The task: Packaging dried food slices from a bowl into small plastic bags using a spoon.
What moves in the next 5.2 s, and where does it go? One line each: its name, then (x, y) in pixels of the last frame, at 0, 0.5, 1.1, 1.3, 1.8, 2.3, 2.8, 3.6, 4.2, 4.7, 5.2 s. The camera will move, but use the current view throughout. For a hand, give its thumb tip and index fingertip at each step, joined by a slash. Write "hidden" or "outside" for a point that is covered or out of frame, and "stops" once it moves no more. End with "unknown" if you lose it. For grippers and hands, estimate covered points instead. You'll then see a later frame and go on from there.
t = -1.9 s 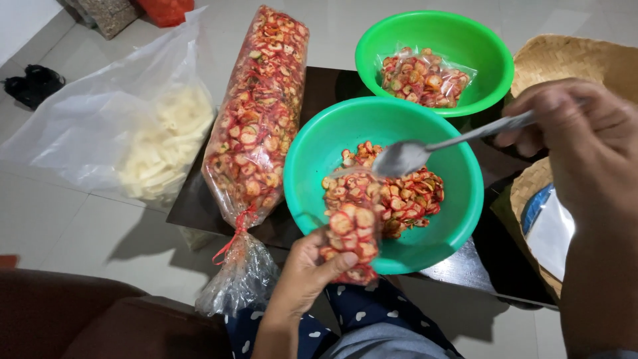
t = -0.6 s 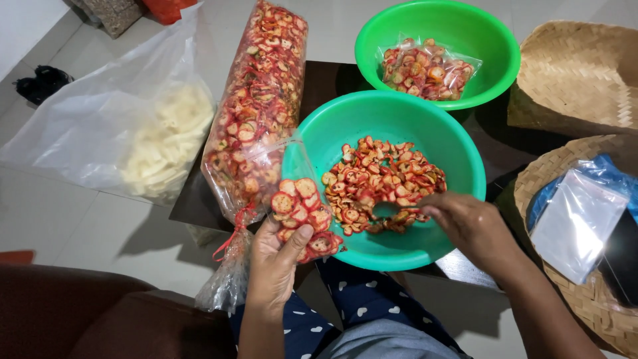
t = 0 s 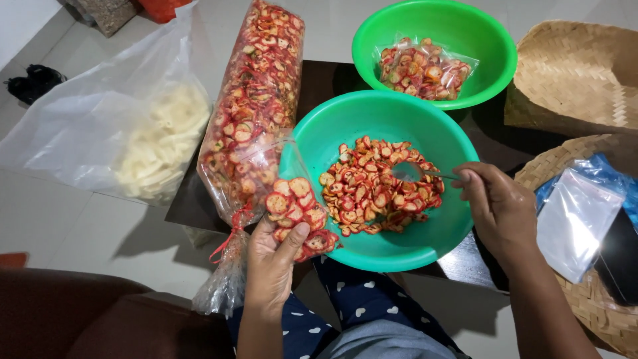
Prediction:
metal spoon: (427, 174) (417, 189) (416, 197) (416, 194) (414, 194) (406, 195) (412, 194) (390, 198) (385, 190) (373, 198) (374, 196)
right hand: (468, 175)/(458, 173) (455, 173)/(445, 179) (444, 179)/(437, 183) (448, 177)/(440, 184) (441, 179)/(434, 183) (440, 181)/(432, 182) (443, 182)/(436, 183) (414, 198)/(410, 193) (409, 196)/(405, 189) (409, 197)/(399, 194) (403, 191)/(395, 189)

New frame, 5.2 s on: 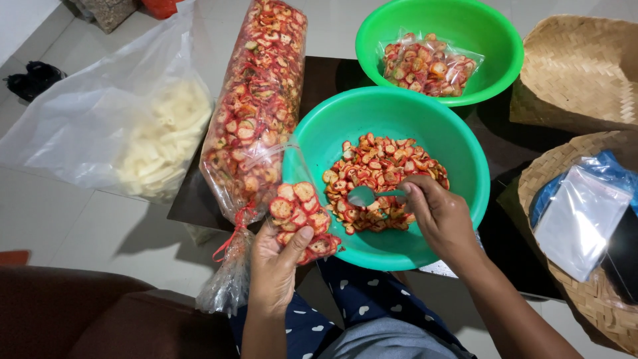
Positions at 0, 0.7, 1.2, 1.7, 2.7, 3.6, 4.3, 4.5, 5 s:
metal spoon: (379, 194) (360, 197) (371, 188) (454, 167) (437, 202) (412, 210) (439, 175) (432, 188) (432, 212)
small clear plastic bag of red slices: (299, 209) (292, 212) (285, 211) (334, 225) (369, 268) (359, 269) (314, 219) (307, 203) (301, 148)
left hand: (310, 229)/(299, 204) (302, 231)/(290, 208) (296, 229)/(283, 204) (340, 251)/(337, 230) (355, 295)/(363, 275) (352, 295)/(360, 267) (329, 244)/(319, 215) (321, 220)/(305, 192) (307, 154)/(305, 136)
right hand: (408, 190)/(400, 188) (391, 182)/(379, 185) (418, 167)/(403, 174) (543, 121)/(517, 137) (487, 140)/(468, 166) (467, 166)/(439, 181) (513, 143)/(495, 164) (498, 163)/(478, 170) (495, 199)/(478, 204)

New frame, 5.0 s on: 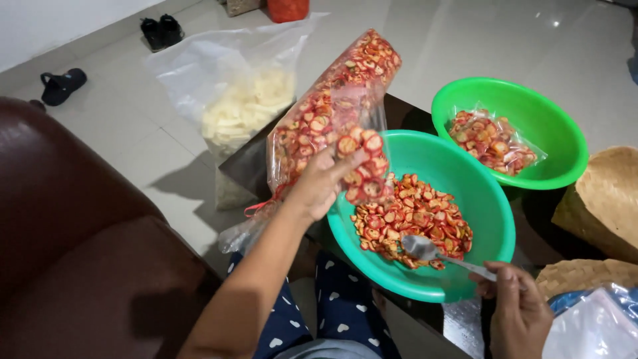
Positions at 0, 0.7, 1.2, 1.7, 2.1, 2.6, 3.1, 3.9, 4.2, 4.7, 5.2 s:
metal spoon: (446, 258) (446, 275) (452, 275) (500, 248) (434, 217) (408, 249) (450, 219) (410, 222) (412, 221) (399, 219) (422, 222)
small clear plastic bag of red slices: (361, 152) (386, 130) (402, 137) (378, 186) (359, 197) (343, 196) (342, 201) (331, 204) (328, 204) (327, 207) (333, 220)
left hand: (365, 156)/(367, 145) (384, 124)/(376, 109) (401, 134)/(395, 112) (377, 184)/(378, 170) (355, 200)/(358, 180) (339, 203)/(339, 184) (336, 208)/(336, 187) (329, 213)/(331, 189) (325, 215)/(327, 191) (323, 217)/(325, 193) (329, 223)/(337, 208)
right hand: (509, 268)/(491, 268) (502, 285)/(483, 282) (505, 287)/(484, 283) (521, 271)/(516, 262) (446, 231)/(446, 224) (433, 269)/(428, 259) (494, 224)/(483, 223) (448, 217)/(437, 218) (455, 212)/(441, 216) (439, 208)/(427, 214) (478, 210)/(462, 214)

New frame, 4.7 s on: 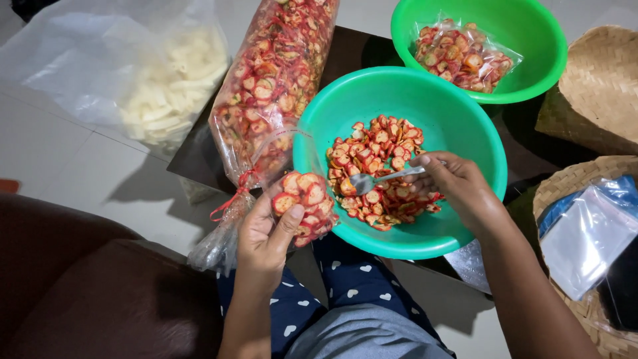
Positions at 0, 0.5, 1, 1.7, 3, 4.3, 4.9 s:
metal spoon: (384, 178) (410, 175) (505, 182) (469, 206) (438, 191) (412, 174) (402, 170)
small clear plastic bag of red slices: (301, 196) (312, 210) (370, 268) (381, 285) (323, 214) (315, 209) (316, 208)
left hand: (299, 211)/(294, 180) (308, 217)/(313, 193) (368, 276)/(383, 255) (378, 286)/(394, 276) (318, 221)/(319, 193) (312, 217)/(311, 189) (313, 217)/(312, 190)
right hand: (425, 156)/(412, 164) (469, 149)/(451, 155) (621, 120)/(591, 133) (542, 151)/(515, 167) (474, 205)/(465, 192) (455, 155)/(441, 162) (439, 154)/(427, 160)

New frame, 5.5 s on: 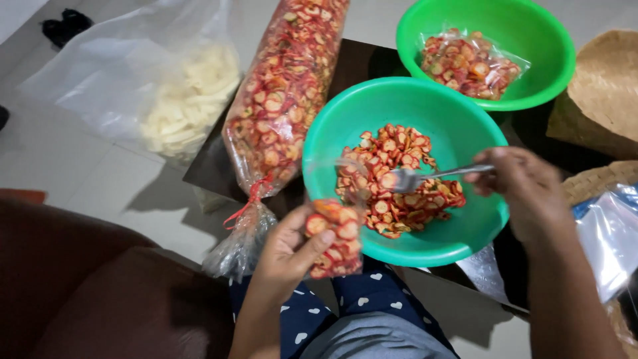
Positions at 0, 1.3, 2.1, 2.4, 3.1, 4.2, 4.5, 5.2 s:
metal spoon: (434, 176) (468, 208) (445, 231) (440, 236) (492, 155) (413, 150) (410, 149) (405, 156)
small clear plastic bag of red slices: (334, 227) (369, 274) (372, 273) (369, 274) (342, 257) (307, 229) stops
left hand: (332, 234)/(336, 208) (368, 281)/(385, 258) (369, 280)/(385, 260) (367, 280)/(382, 254) (334, 264)/(344, 238) (299, 233)/(303, 205) (298, 235)/(296, 206) (303, 235)/(305, 208)
right hand: (496, 151)/(478, 160) (535, 151)/(510, 168) (493, 197)/(464, 206) (503, 213)/(475, 219) (609, 123)/(568, 141) (451, 127)/(440, 137) (448, 124)/(436, 137) (437, 132)/(428, 142)

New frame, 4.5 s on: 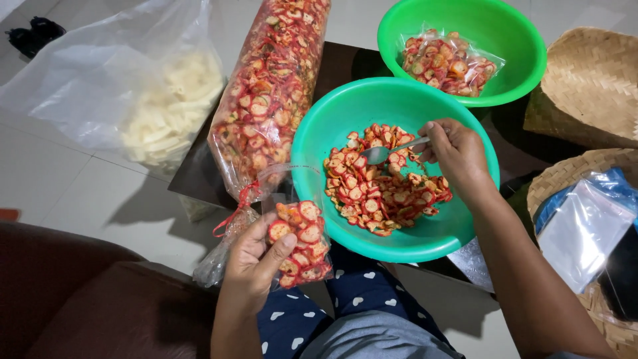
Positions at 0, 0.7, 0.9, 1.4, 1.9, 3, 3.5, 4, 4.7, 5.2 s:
metal spoon: (395, 149) (391, 155) (394, 156) (419, 154) (472, 183) (436, 220) (435, 218) (411, 226) (452, 172) (452, 164)
small clear plastic bag of red slices: (298, 233) (301, 235) (300, 234) (315, 240) (360, 267) (364, 279) (362, 279) (364, 279) (351, 256) (335, 232)
left hand: (289, 239)/(285, 210) (294, 239)/(295, 212) (294, 239)/(296, 212) (311, 244)/(314, 220) (353, 274)/(361, 252) (360, 285)/(373, 258) (355, 285)/(370, 256) (358, 287)/(372, 266) (354, 261)/(355, 237) (334, 235)/(335, 213)
right hand: (430, 123)/(419, 136) (420, 130)/(412, 141) (428, 130)/(419, 140) (476, 124)/(460, 134) (563, 126)/(537, 143) (493, 177)/(469, 187) (497, 180)/(472, 191) (472, 192)/(444, 210) (546, 133)/(513, 150) (515, 141)/(497, 150)

